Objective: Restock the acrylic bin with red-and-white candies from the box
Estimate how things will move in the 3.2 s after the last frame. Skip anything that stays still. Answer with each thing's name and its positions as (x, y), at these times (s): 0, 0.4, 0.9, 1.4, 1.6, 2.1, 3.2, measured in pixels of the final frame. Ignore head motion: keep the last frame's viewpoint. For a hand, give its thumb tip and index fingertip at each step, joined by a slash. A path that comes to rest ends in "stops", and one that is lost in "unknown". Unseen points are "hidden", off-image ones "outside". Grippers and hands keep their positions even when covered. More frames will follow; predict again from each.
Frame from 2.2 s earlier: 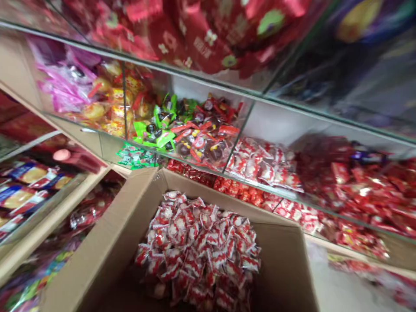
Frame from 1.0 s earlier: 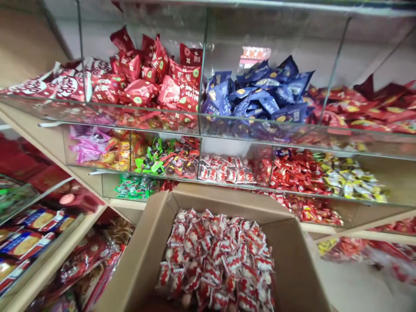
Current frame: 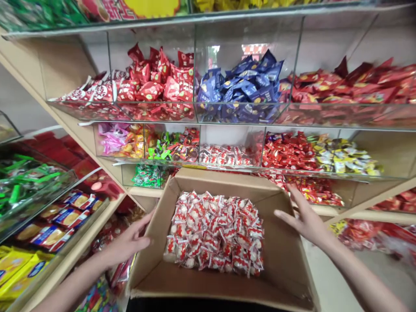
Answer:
open cardboard box of candies: (221, 241) (222, 227) (215, 184) stops
left hand: (157, 235)/(162, 213) (152, 232)/(153, 217) (190, 179)/(201, 172) (224, 151)/(221, 147) (221, 152)/(219, 147) (220, 152)/(220, 150) (226, 153)/(222, 145)

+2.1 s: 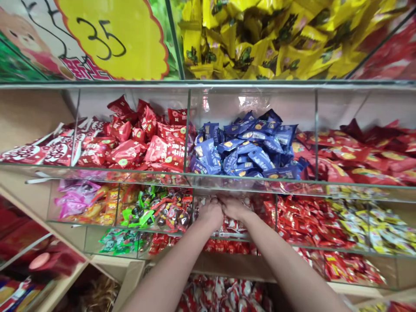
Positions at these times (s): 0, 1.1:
left hand: (221, 210)/(222, 204) (230, 214)/(223, 198)
right hand: (221, 203)/(215, 195) (224, 199)/(223, 203)

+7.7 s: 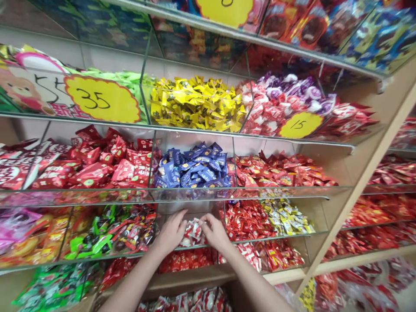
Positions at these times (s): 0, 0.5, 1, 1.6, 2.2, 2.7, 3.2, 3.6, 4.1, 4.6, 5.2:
red-and-white wrapped candy: (195, 225) (193, 219) (192, 221) (193, 217) (192, 219) (181, 214) hidden hidden hidden hidden hidden
left hand: (186, 219)/(188, 209) (193, 222)/(191, 210) (190, 227)/(193, 217) (193, 225)/(190, 215) (188, 217)/(186, 207) (198, 236)/(195, 228) (197, 239)/(192, 230) (189, 232)/(190, 223) (184, 234)/(183, 217) (188, 237)/(184, 229) (188, 235)/(184, 232)
right hand: (201, 219)/(200, 223) (196, 215)/(197, 217) (199, 213)/(199, 212) (199, 220)/(203, 210) (196, 222)/(195, 216) (183, 215)/(183, 216) (174, 220)/(177, 221) (192, 214)/(191, 217) (194, 218)/(194, 220) (192, 212)/(186, 209) (186, 217)/(184, 215)

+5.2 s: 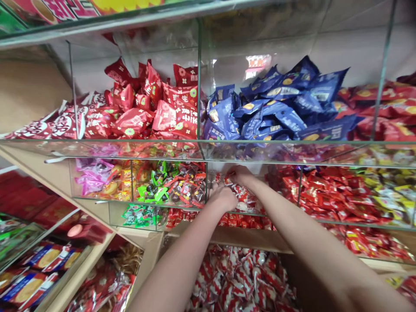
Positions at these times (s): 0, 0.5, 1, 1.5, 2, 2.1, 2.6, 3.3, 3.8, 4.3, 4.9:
red-and-white wrapped candy: hidden hidden hidden hidden hidden hidden (235, 170) (238, 175) (238, 173) (237, 179) hidden
left hand: (236, 196)/(230, 192) (237, 197)/(230, 193) (238, 196)/(231, 193) (237, 195)/(230, 188) (239, 194)/(235, 189) (240, 193)/(234, 190) (227, 171)/(229, 170) (236, 174)/(231, 173) (226, 176)/(226, 170) (239, 194)/(236, 180) (241, 194)/(241, 186)
right hand: (231, 177)/(228, 175) (231, 175)/(231, 176) (235, 170)/(233, 170) (231, 177)/(230, 176) (238, 182)/(239, 184) (240, 172)/(239, 173) (241, 163)/(237, 167) (241, 171)/(242, 173) (243, 167)/(243, 166) (235, 175)/(237, 175) (242, 185)/(246, 188)

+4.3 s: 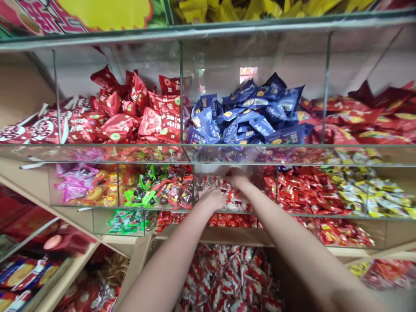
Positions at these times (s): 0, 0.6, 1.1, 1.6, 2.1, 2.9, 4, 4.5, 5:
red-and-white wrapped candy: hidden (228, 184) (227, 178) (233, 177) hidden hidden hidden hidden hidden
red-and-white wrapped candy: hidden hidden hidden hidden hidden (243, 188) (239, 198) (243, 201) (238, 202)
left hand: (226, 195)/(223, 183) (228, 196)/(229, 188) (233, 185)/(229, 171) (227, 191)/(228, 180) (233, 193)/(229, 184) (225, 178)/(230, 172) (240, 203)/(238, 188) (241, 206)/(234, 193) (237, 194)/(233, 198)
right hand: (222, 178)/(225, 178) (229, 187)/(232, 189) (231, 175)/(229, 178) (234, 170)/(236, 171) (231, 179)/(234, 180) (251, 185)/(247, 188) (249, 216)/(245, 211) (248, 212)/(254, 208) (235, 208)/(235, 196)

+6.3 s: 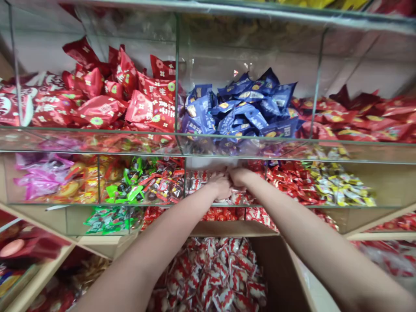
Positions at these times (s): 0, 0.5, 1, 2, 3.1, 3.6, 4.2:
red-and-white wrapped candy: hidden hidden hidden (240, 235) (240, 240) (228, 233) (234, 182)
left hand: (234, 189)/(237, 184) (229, 186)/(231, 178) unknown

